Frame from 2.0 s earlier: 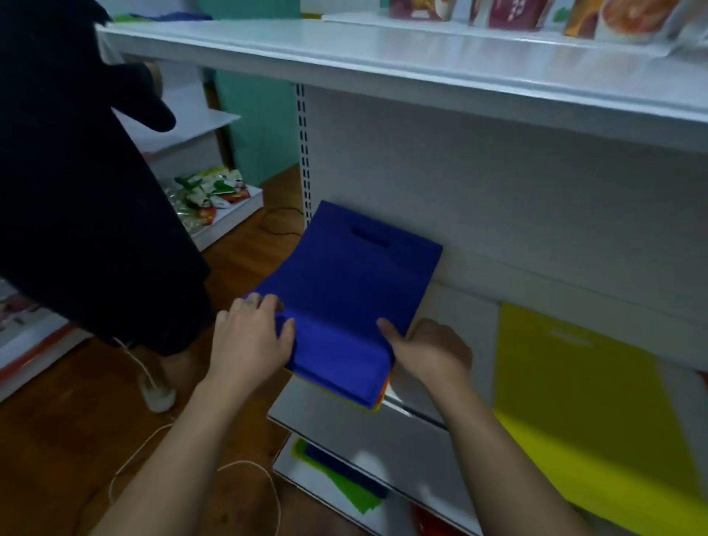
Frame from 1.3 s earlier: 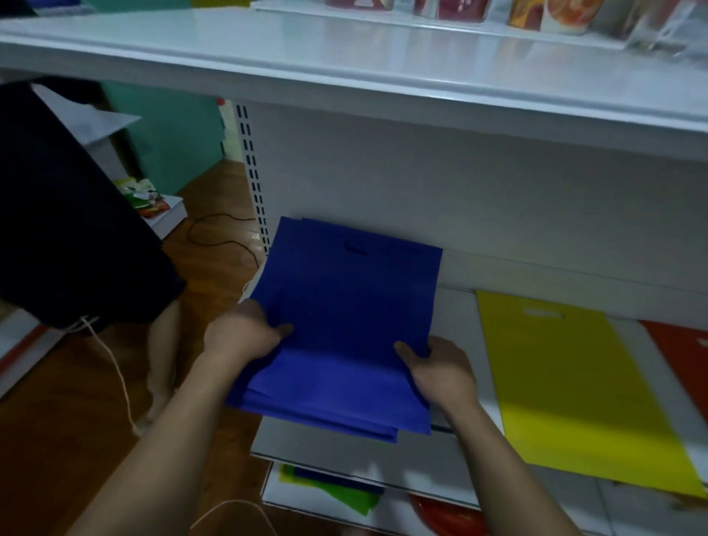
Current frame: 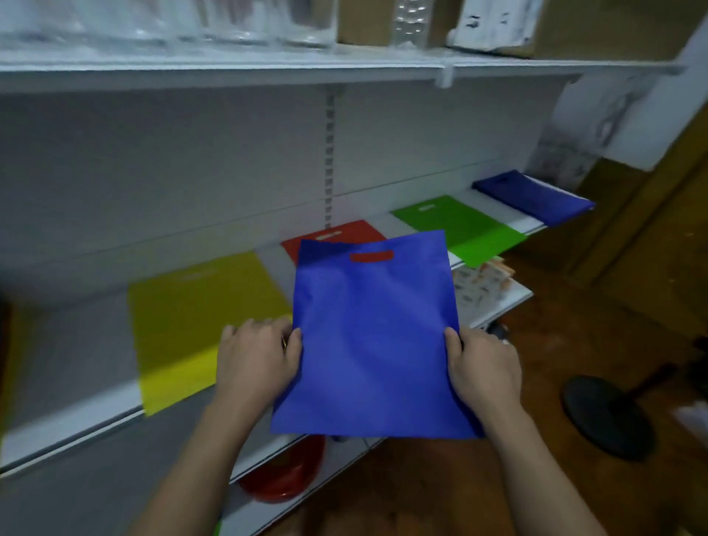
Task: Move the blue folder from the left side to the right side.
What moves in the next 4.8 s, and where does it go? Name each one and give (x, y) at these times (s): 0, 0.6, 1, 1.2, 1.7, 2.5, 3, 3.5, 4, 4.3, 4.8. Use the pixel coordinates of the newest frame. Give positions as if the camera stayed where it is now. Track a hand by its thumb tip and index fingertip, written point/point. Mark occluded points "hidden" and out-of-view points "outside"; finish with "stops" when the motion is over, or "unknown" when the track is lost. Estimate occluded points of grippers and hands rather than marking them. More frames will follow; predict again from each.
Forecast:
blue bag with cut-out handle: (374, 335) (555, 313) (575, 248) (580, 228) (556, 200) (535, 202) (527, 196) stops
left hand: (295, 330)/(284, 348) (482, 293)/(471, 303) (518, 234)/(507, 242) (529, 214)/(520, 220) (529, 198)/(527, 204) (522, 199)/(513, 209) (522, 202)/(516, 213) (469, 266)/(461, 278) (414, 389)/(403, 411) (293, 442)/(271, 470) outside
right hand: (452, 324)/(456, 351) (635, 340)/(633, 365) (640, 259)/(640, 279) (638, 239)/(640, 254) (584, 188)/(586, 199) (554, 188)/(554, 189) (536, 191)/(533, 187) (479, 240)/(463, 228) (417, 324)/(395, 312) (317, 370)/(290, 361) (74, 396)/(70, 378)

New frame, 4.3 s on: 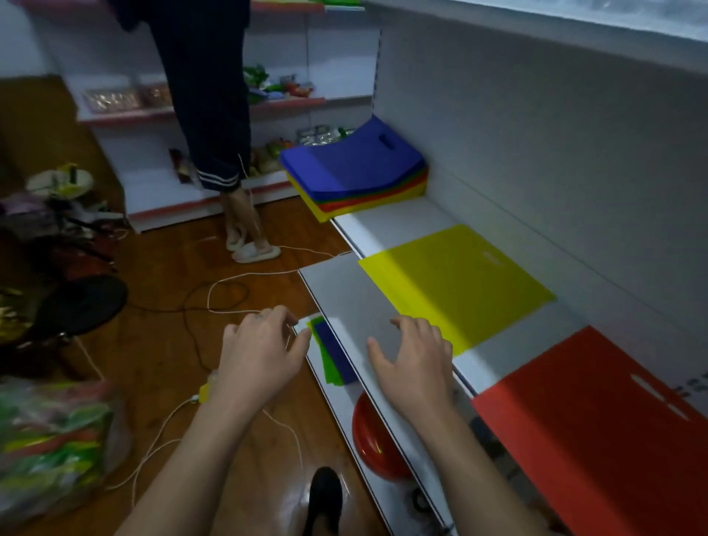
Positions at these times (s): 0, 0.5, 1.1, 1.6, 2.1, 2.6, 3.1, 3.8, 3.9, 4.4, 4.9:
blue bag with cut-out handle: (354, 161) (354, 161) (345, 161) (347, 166) (347, 166) (346, 164) (387, 242) outside outside hidden hidden
left hand: (311, 322)/(298, 314) (315, 189)/(307, 189) (319, 147)/(313, 144) (331, 148)/(321, 144) (337, 150)/(324, 152) (337, 139)/(327, 149) (387, 200)/(369, 207) outside outside unknown
right hand: (372, 335)/(391, 324) (351, 209)/(366, 207) (356, 170)/(371, 202) (367, 184)/(369, 189) (366, 177)/(364, 195) (384, 182)/(379, 200) (437, 289)/(422, 315) outside unknown

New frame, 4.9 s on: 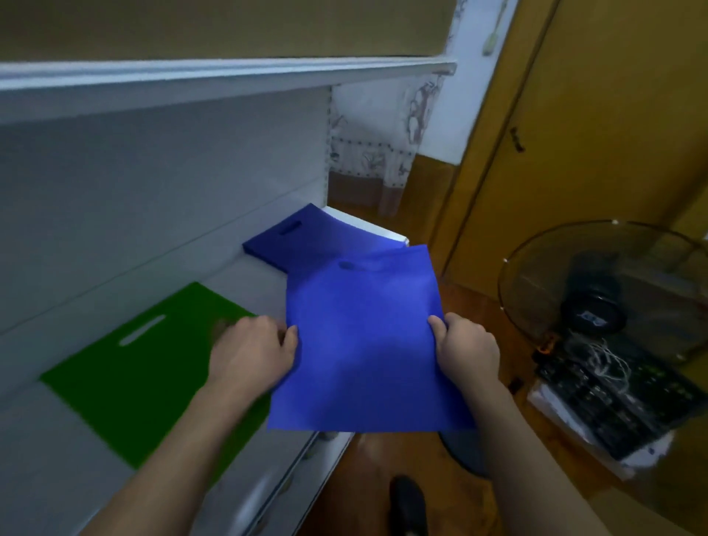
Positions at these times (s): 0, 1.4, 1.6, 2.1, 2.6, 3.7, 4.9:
blue bag with cut-out handle: (365, 343) (331, 256) (333, 256) (331, 248) stops
left hand: (295, 322)/(273, 343) (302, 264)/(292, 283) (302, 263)/(299, 281) (251, 324)/(249, 343) outside unknown
right hand: (433, 311)/(442, 338) (348, 221)/(351, 222) (348, 221)/(352, 223) (277, 281)/(267, 272) outside unknown

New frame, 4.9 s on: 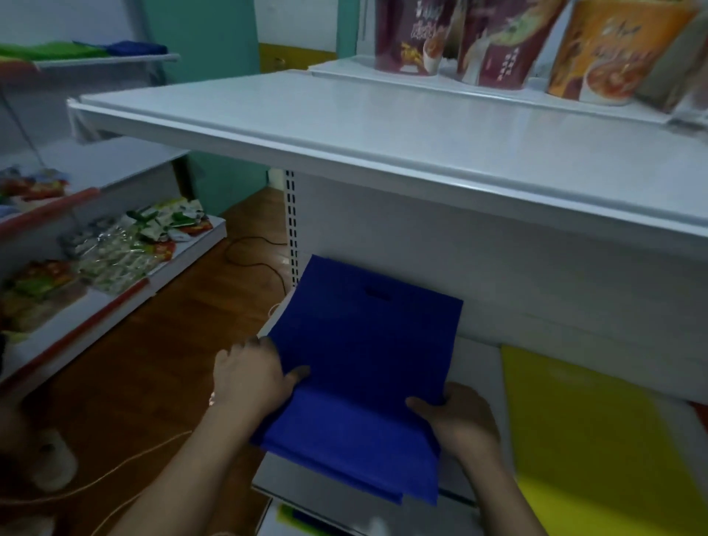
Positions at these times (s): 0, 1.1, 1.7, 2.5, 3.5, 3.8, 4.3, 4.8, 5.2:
blue bag with cut-out handle: (363, 370) (408, 386) outside hidden outside outside outside outside outside
left hand: (311, 359)/(270, 350) (343, 349)/(312, 372) outside outside outside outside outside outside outside
right hand: (406, 393)/(416, 398) (488, 401)/(500, 440) outside unknown

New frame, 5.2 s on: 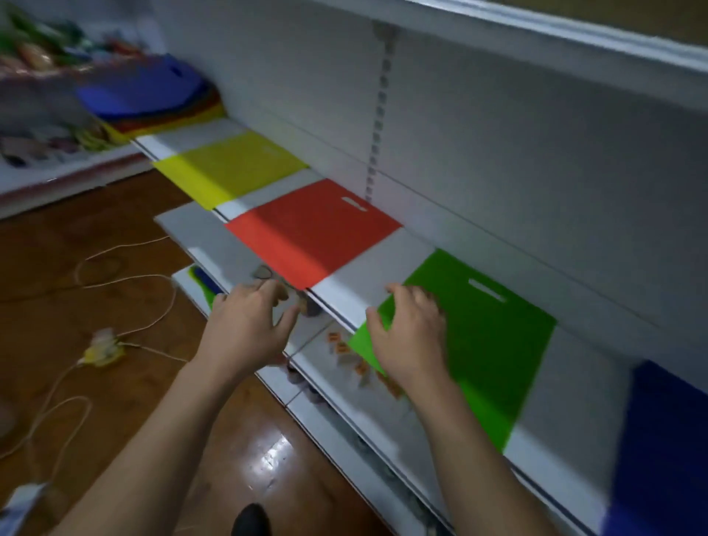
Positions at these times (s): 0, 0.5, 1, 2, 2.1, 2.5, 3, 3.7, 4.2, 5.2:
blue bag with cut-out handle: (144, 88) (144, 88) (144, 88) (127, 84) (131, 89) (136, 91) (143, 97) (148, 104) (133, 216) (322, 492)
left hand: (298, 301)/(284, 297) (77, 236)/(72, 234) (50, 169)/(46, 171) (105, 81)/(103, 79) (108, 81)/(108, 78) (127, 83)/(113, 84) (139, 94)/(136, 97) (156, 83)/(145, 95) (175, 181)/(187, 191) (385, 388)/(384, 377)
right hand: (372, 310)/(386, 293) (154, 229)/(175, 211) (99, 169)/(119, 160) (139, 88)/(154, 113) (147, 95)/(160, 115) (159, 105)/(156, 111) (161, 105)/(165, 122) (181, 126)/(177, 145) (134, 271)/(130, 293) outside

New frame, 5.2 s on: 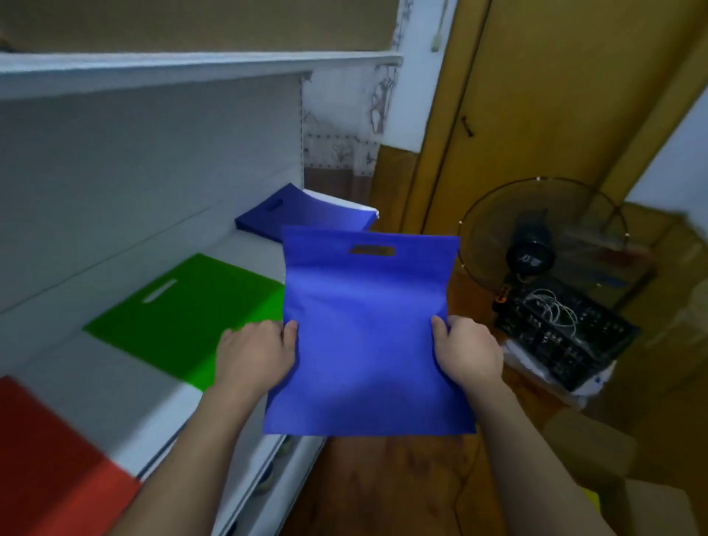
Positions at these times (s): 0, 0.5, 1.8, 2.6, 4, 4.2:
blue bag with cut-out handle: (368, 334) (340, 246) (331, 193) (332, 209) hidden hidden
left hand: (293, 319)/(274, 337) (287, 250)/(272, 270) (294, 234)/(291, 246) (262, 398)/(247, 437) unknown
right hand: (438, 313)/(445, 340) (379, 233)/(386, 249) (324, 201)/(328, 203) (272, 338)/(246, 334) unknown

